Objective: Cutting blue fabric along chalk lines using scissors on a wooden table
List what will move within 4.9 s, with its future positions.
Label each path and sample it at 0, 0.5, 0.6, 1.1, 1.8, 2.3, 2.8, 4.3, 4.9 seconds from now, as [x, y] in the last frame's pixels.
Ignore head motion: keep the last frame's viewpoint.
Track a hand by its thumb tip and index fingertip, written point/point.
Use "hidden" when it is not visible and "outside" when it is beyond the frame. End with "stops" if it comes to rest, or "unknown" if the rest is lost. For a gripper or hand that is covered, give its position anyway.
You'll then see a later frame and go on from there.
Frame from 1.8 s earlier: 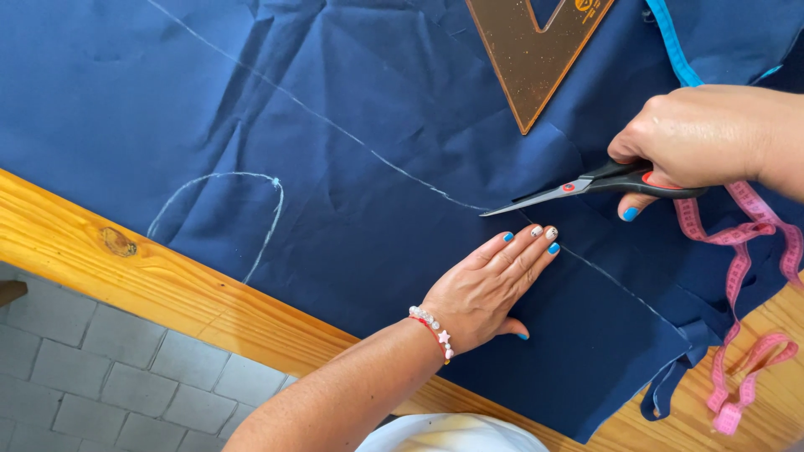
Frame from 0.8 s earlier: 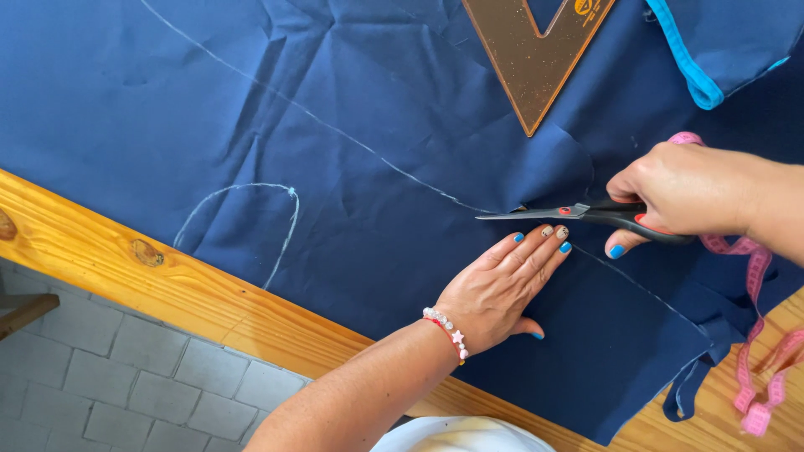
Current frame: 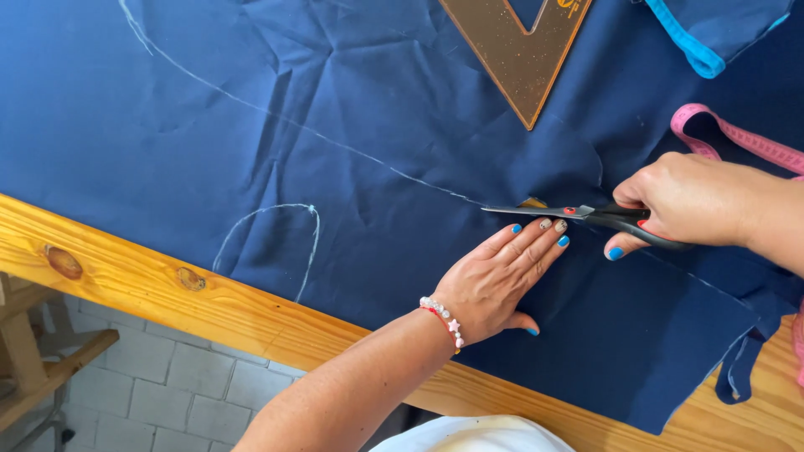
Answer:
black-handled scissors: [583, 212] [565, 222] [563, 224] [559, 222] [539, 224] [522, 220] [503, 213] [473, 211] [460, 209]
left hand: [537, 334]/[565, 243] [516, 350]/[555, 269] [505, 350]/[546, 269] [505, 351]/[543, 272] [503, 353]/[541, 272] [503, 350]/[536, 270] [500, 351]/[535, 272] [497, 353]/[529, 273] [497, 354]/[528, 274]
right hand: [611, 258]/[655, 227] [586, 272]/[629, 247] [580, 273]/[626, 248] [574, 269]/[624, 246] [551, 275]/[596, 258] [536, 267]/[581, 251] [521, 260]/[559, 247] [485, 259]/[527, 242] [470, 263]/[504, 251]

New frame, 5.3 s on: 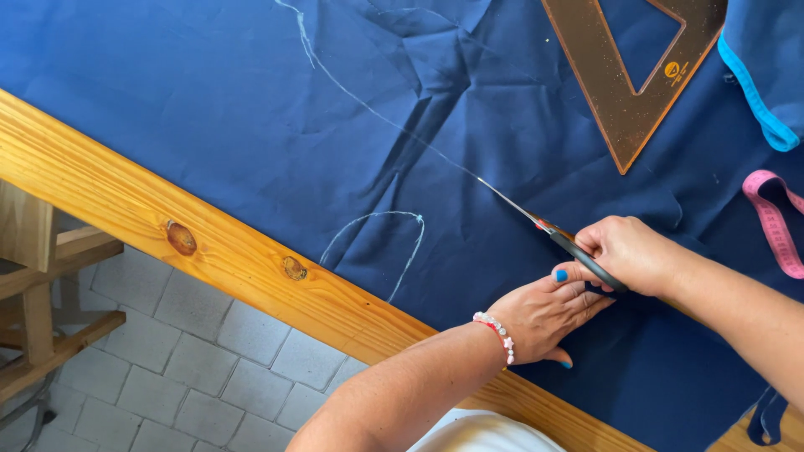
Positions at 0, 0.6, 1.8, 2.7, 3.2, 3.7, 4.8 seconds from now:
black-handled scissors: [550, 231] [539, 217] [491, 186] [454, 166] [429, 151] [405, 138] [390, 135]
left hand: [570, 366]/[612, 297] [568, 369]/[611, 297] [564, 371]/[606, 299] [563, 369]/[603, 299] [564, 370]/[602, 299] [565, 353]/[608, 302] [306, 319]/[343, 243]
right hand: [554, 274]/[596, 275] [545, 262]/[587, 256] [500, 233]/[531, 228] [460, 209]/[488, 214] [435, 194]/[467, 198] [410, 180]/[444, 187] [388, 188]/[423, 200]

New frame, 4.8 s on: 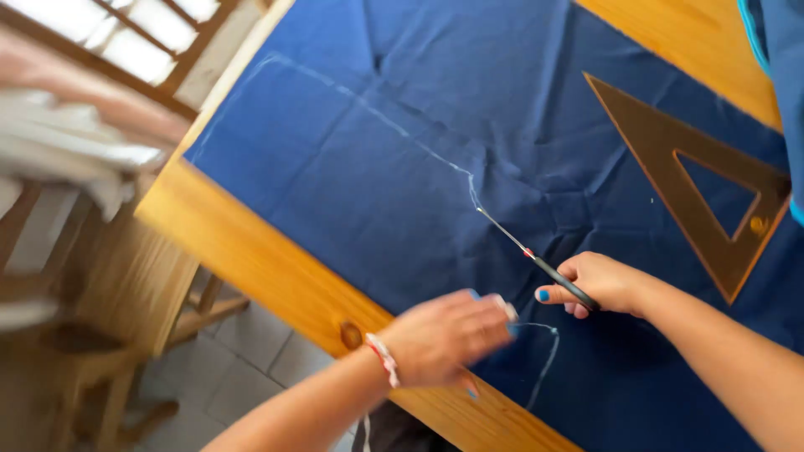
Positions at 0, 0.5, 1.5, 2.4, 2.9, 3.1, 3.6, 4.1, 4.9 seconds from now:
black-handled scissors: [535, 257] [523, 258] [510, 243] [485, 238] [478, 229] [476, 230] [468, 231] [463, 232] [462, 222]
left hand: [476, 402]/[513, 338] [415, 313]/[478, 256] [428, 306]/[484, 255] [400, 277]/[467, 234] [401, 265]/[458, 231] [387, 267]/[448, 232] stops
right hand: [534, 297]/[562, 308] [518, 299]/[549, 293] [500, 277]/[540, 281] [465, 266]/[499, 282] [449, 251]/[480, 271] [445, 251]/[475, 276] [438, 249]/[464, 277] [432, 250]/[457, 280] [431, 242]/[448, 264]

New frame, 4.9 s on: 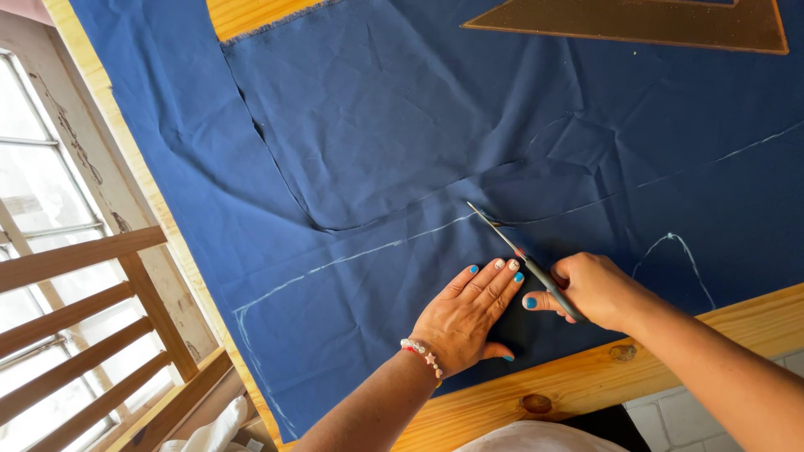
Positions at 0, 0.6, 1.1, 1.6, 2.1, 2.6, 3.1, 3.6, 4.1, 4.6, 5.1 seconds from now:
black-handled scissors: [525, 257] [516, 254] [538, 238] [534, 199] [533, 199] [524, 203] [512, 207] [491, 217] [469, 227] [447, 233] [432, 236]
left hand: [513, 357]/[520, 279] [511, 357]/[518, 280] [518, 359]/[519, 275] [538, 333]/[512, 248] [538, 329]/[509, 245] [534, 329]/[505, 246] [531, 331]/[504, 249] [529, 335]/[499, 252] [527, 336]/[495, 255] [523, 336]/[496, 259] [523, 344]/[489, 261]
right hand: [525, 303]/[562, 307] [511, 295]/[550, 303] [555, 282]/[586, 263] [579, 232]/[594, 184] [575, 228]/[594, 186] [568, 232]/[583, 187] [555, 236]/[568, 193] [534, 245]/[544, 205] [509, 258]/[519, 222] [486, 261]/[496, 225] [469, 263]/[475, 226]

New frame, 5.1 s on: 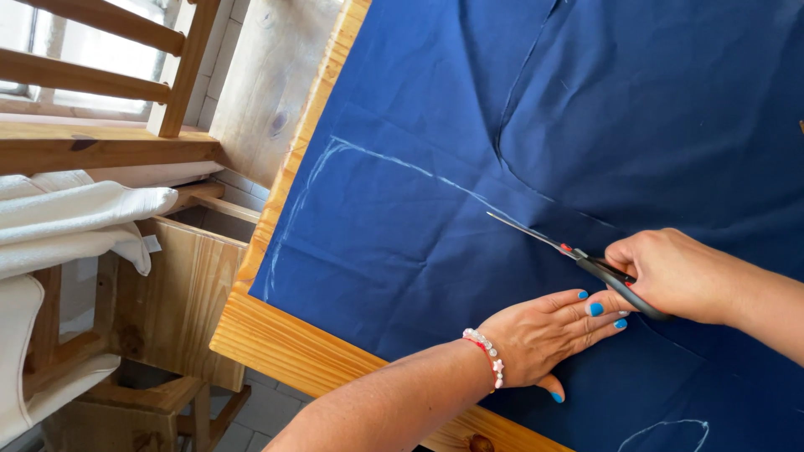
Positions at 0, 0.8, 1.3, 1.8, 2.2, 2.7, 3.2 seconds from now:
black-handled scissors: [578, 255] [558, 241] [538, 228] [521, 213] [503, 203] [478, 190] [458, 185]
left hand: [561, 406]/[621, 326] [553, 405]/[612, 325] [550, 402]/[605, 323] [548, 404]/[600, 325] [550, 400]/[599, 325] [547, 389]/[593, 329] [556, 356]/[595, 331]
right hand: [588, 307]/[639, 288] [567, 289]/[618, 274] [549, 278]/[593, 260] [532, 269]/[574, 244] [517, 256]/[556, 236] [496, 244]/[530, 216] [476, 238]/[508, 215]

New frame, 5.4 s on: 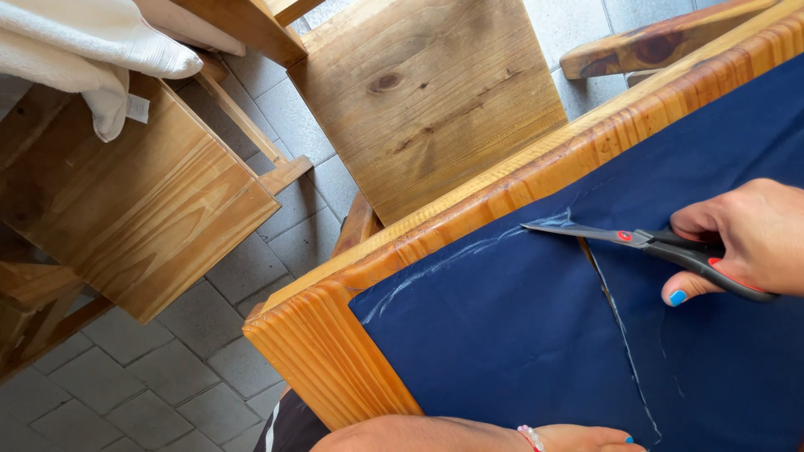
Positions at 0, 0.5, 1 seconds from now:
black-handled scissors: [641, 240] [649, 223] [655, 211]
right hand: [662, 297]/[721, 252] [679, 273]/[735, 219] [699, 259]/[741, 194]

